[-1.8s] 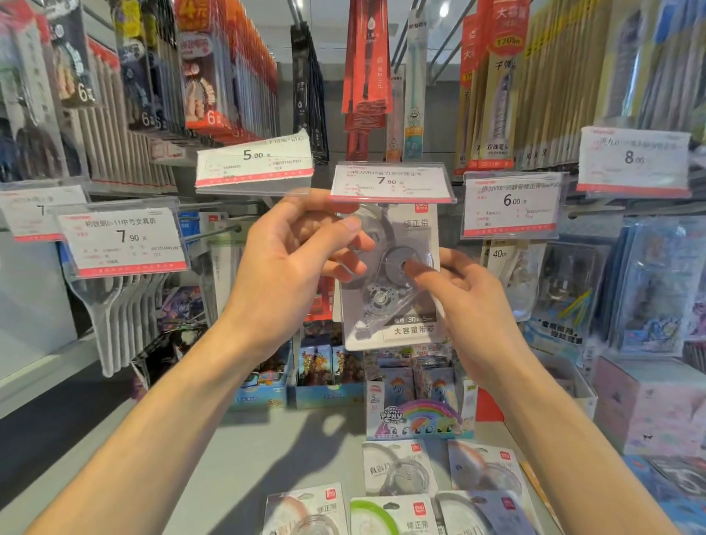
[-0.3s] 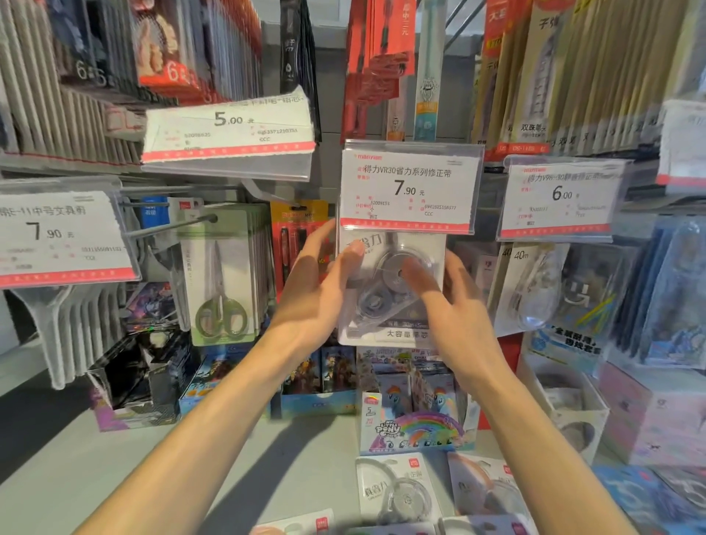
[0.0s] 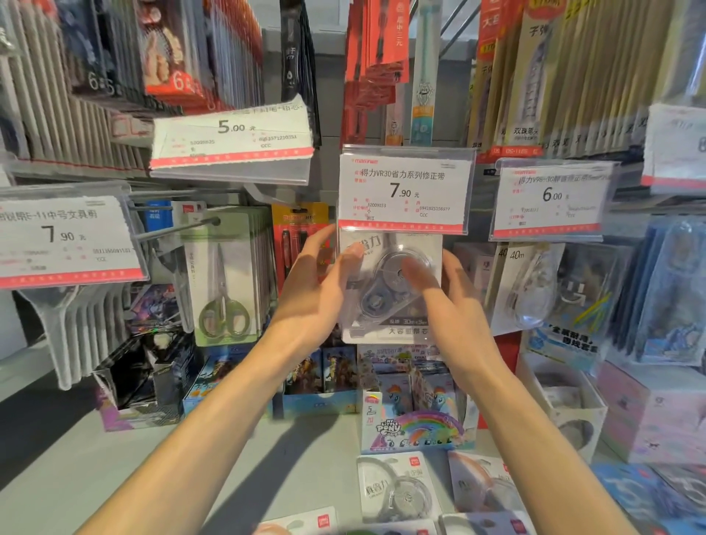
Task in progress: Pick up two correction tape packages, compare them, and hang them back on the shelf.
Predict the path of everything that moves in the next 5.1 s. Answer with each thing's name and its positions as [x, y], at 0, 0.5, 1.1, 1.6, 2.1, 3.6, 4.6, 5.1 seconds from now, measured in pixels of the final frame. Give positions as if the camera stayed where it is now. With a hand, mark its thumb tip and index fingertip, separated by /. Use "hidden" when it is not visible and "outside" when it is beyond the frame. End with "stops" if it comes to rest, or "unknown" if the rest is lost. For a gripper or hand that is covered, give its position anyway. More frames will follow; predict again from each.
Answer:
gray correction tape pack with white card: [390, 276] [375, 263] [378, 270] [387, 246] stops
green correction tape pack: [392, 529] [392, 529] [392, 529] [392, 529] [392, 529] [401, 515] [383, 504] [379, 460]
peach correction tape pack: [298, 525] [298, 525] [298, 525] [298, 525] [298, 525] outside [331, 491] [326, 459]
left hand: [355, 248]/[343, 230] [360, 235]/[345, 219] [354, 240]/[345, 234] [297, 357]/[301, 353] [327, 513]/[326, 505] outside [339, 516]/[315, 455] [323, 469]/[290, 412]
right hand: [412, 253]/[425, 234] [405, 243]/[409, 231] [410, 244]/[409, 235] [447, 359]/[440, 360] [385, 494]/[376, 504] [409, 462]/[403, 461] [378, 454]/[356, 453] [335, 473]/[332, 432]

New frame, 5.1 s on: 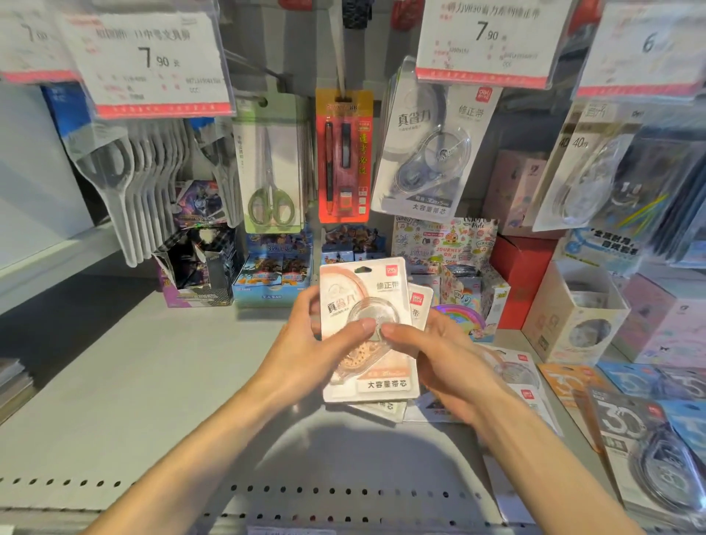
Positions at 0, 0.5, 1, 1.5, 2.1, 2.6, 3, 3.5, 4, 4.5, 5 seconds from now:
green correction tape pack: [415, 331] [456, 263] [503, 250] [567, 201] [547, 116] [482, 139] [415, 165] [415, 165] [415, 165] [415, 165] hidden
peach correction tape pack: [367, 329] [376, 262] [370, 212] [386, 140] [386, 133] [395, 142] [420, 177] [452, 193] [478, 173] [471, 153] [448, 159]
7.90 correction tape price tag: [493, 35] [493, 35] [493, 35] [493, 35] [498, 6] [502, 24] [502, 24] [502, 24] [507, 4] outside [488, 41]
left hand: [372, 324]/[338, 287] [379, 262]/[358, 230] [380, 205]/[353, 173] [400, 136]/[365, 81] [401, 129]/[369, 66] [414, 139]/[384, 90] [435, 183]/[402, 131] [449, 182]/[431, 149] [466, 73]/[463, 48] [450, 59]/[442, 28] [419, 124]/[414, 90]
right hand: [380, 332]/[375, 306] [420, 288]/[413, 245] [479, 260]/[477, 222] [509, 217]/[526, 187] [477, 143]/[515, 106] [441, 145]/[453, 150] [503, 174]/[514, 158] [486, 199]/[489, 184] [512, 165]/[521, 142] [510, 120]/[526, 111] [480, 144]/[488, 139]

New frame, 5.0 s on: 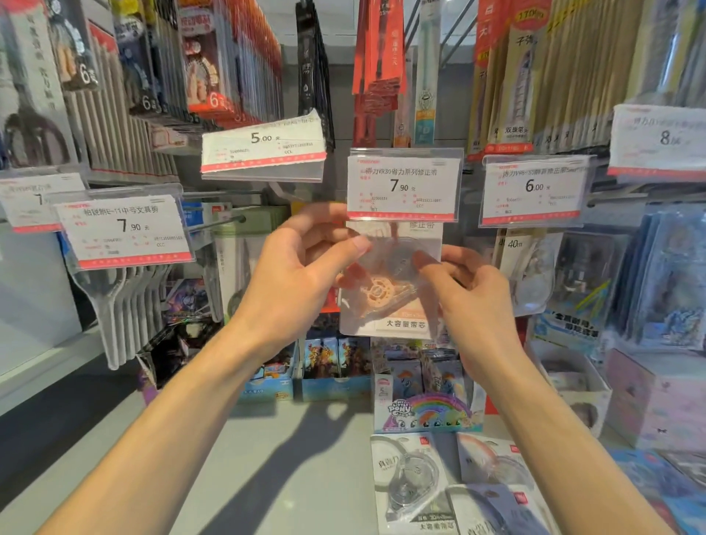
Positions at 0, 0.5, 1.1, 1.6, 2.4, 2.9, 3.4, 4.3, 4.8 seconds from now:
peach correction tape pack: [392, 270] [392, 266] [397, 264] [393, 261] [383, 251] stops
gray correction tape pack with white card: [494, 513] [494, 513] [494, 513] [494, 513] [494, 513] outside [495, 517] [506, 483] [491, 474]
gray correction tape pack with white card: [408, 481] [408, 481] [408, 481] [408, 481] [408, 481] [408, 481] [408, 481] [419, 484] [442, 467]
left hand: [359, 246]/[354, 219] [360, 250]/[339, 223] [369, 244]/[356, 222] [375, 244]/[346, 221] [413, 412]/[420, 412] [476, 483]/[461, 475] [459, 435]/[451, 432] [442, 490]/[406, 445] [467, 478]/[440, 426]
right hand: [421, 253]/[429, 247] [410, 263]/[432, 241] [406, 249]/[425, 228] [402, 247]/[411, 233] [503, 395]/[497, 398] [523, 497]/[519, 490] [508, 459]/[512, 437] [503, 450]/[508, 460] [472, 435]/[464, 436]

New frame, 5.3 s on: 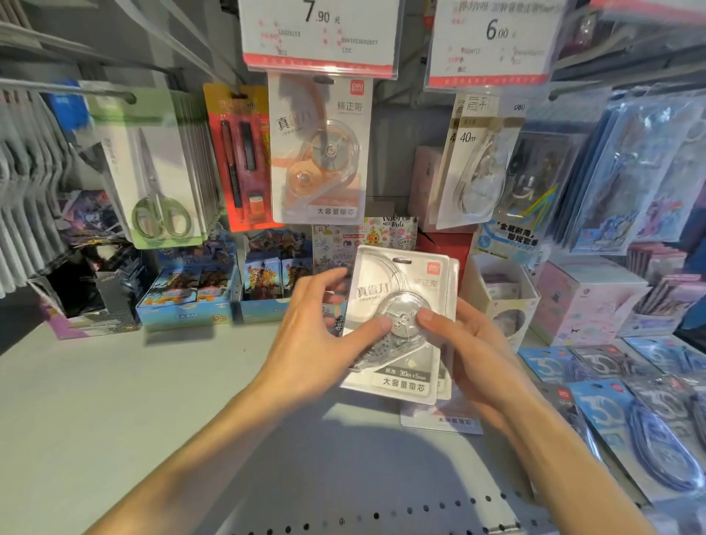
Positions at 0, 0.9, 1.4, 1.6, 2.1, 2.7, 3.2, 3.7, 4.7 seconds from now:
gray correction tape pack with white card: [445, 331] [403, 233] [373, 164] [359, 138] [340, 151] [366, 171] [366, 171] [366, 171] hidden
gray correction tape pack with white card: [395, 323] [258, 173] [187, 92] [178, 85] [193, 129] [271, 173] [378, 178] [356, 162] [317, 144]
7.90 correction tape price tag: [320, 28] [320, 28] outside outside outside outside outside outside outside
left hand: [389, 321]/[354, 273] [280, 206]/[235, 145] [210, 144]/[153, 56] [193, 138]/[140, 46] [215, 164]/[160, 91] [286, 197]/[243, 147] [314, 158]/[300, 132] outside/[262, 6] [276, 129]/[253, 102]
right hand: [419, 316]/[412, 290] [412, 230]/[423, 204] [376, 165]/[391, 130] [356, 132]/[377, 104] [334, 124]/[355, 133] [378, 148]/[389, 140] [394, 191]/[403, 185] [376, 175]/[387, 165] [347, 155]/[376, 154]

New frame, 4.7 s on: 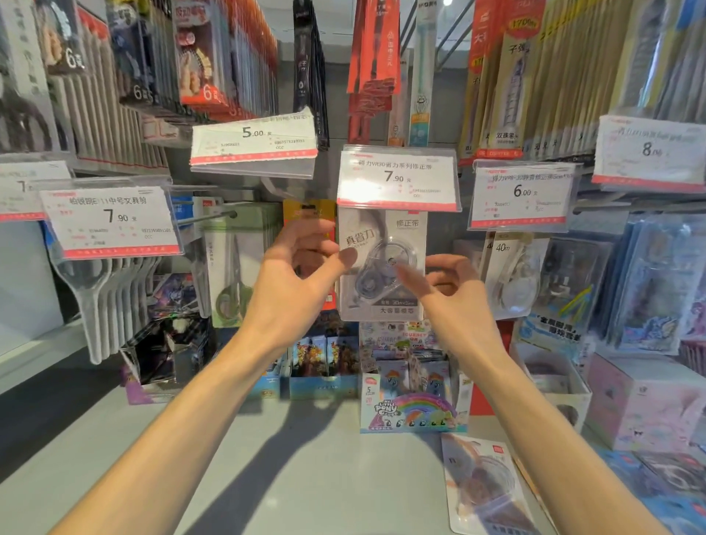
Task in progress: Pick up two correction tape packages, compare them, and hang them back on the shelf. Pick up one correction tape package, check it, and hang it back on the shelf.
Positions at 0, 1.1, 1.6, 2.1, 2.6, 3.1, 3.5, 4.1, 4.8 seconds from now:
peach correction tape pack: [485, 485] [485, 485] [485, 485] [490, 489] [482, 486] [460, 439] [446, 395] [443, 316] [396, 263]
7.90 correction tape price tag: [398, 179] [398, 179] [398, 179] [398, 179] [398, 179] [398, 179] [398, 179] [398, 179] [401, 162]
left hand: [352, 250]/[335, 228] [350, 258]/[341, 239] [345, 348]/[350, 342] [494, 480]/[478, 452] [502, 491]/[472, 452] [472, 457]/[444, 401] [410, 390]/[409, 374] [371, 224]/[369, 226] [359, 160]/[377, 187]
right hand: [402, 263]/[425, 259] [405, 260]/[410, 248] [480, 348]/[475, 351] [551, 453]/[543, 453] [552, 447]/[549, 449] [472, 435]/[472, 420] [471, 403]/[464, 375] [465, 318]/[466, 291] [419, 259]/[424, 237]

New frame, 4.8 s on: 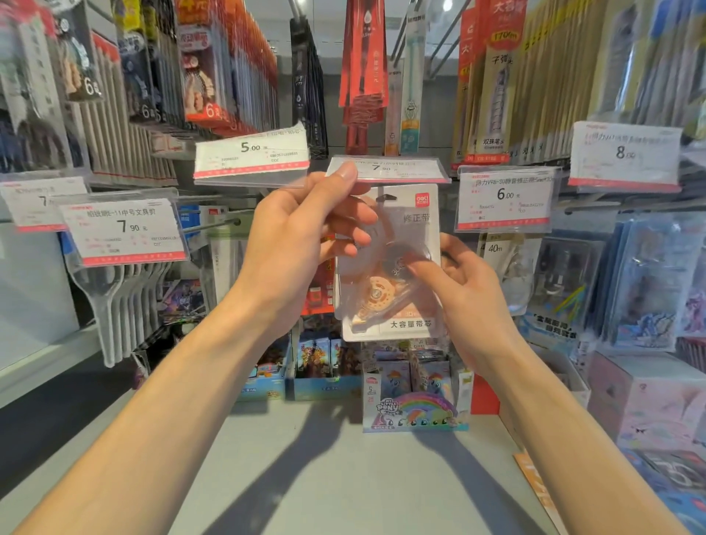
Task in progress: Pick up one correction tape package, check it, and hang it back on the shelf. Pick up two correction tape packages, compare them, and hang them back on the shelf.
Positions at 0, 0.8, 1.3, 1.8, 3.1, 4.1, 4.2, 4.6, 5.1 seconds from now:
peach correction tape pack: [389, 265] [372, 264] [374, 266] stops
dark gray '30' correction tape pack: outside outside outside outside outside [509, 458] [501, 458] [474, 463] [488, 423]
orange '30' correction tape pack: [535, 480] [535, 480] [535, 480] [535, 480] [535, 480] [535, 480] [559, 508] [531, 517] [539, 452]
7.90 correction tape price tag: [388, 170] [382, 193] stops
left hand: [348, 170]/[366, 194] [351, 250]/[338, 230] [350, 252]/[342, 234] [302, 354]/[306, 349] [585, 497]/[567, 491] [515, 450]/[495, 432] [501, 447]/[483, 430] [474, 451]/[459, 442] [484, 415]/[469, 397]
right hand: [411, 260]/[416, 239] [393, 255]/[414, 231] [394, 249]/[412, 232] [427, 378]/[428, 367] [634, 484]/[637, 486] [578, 470]/[582, 463] [563, 489]/[566, 471] [542, 519]/[551, 489] [560, 474]/[562, 428]

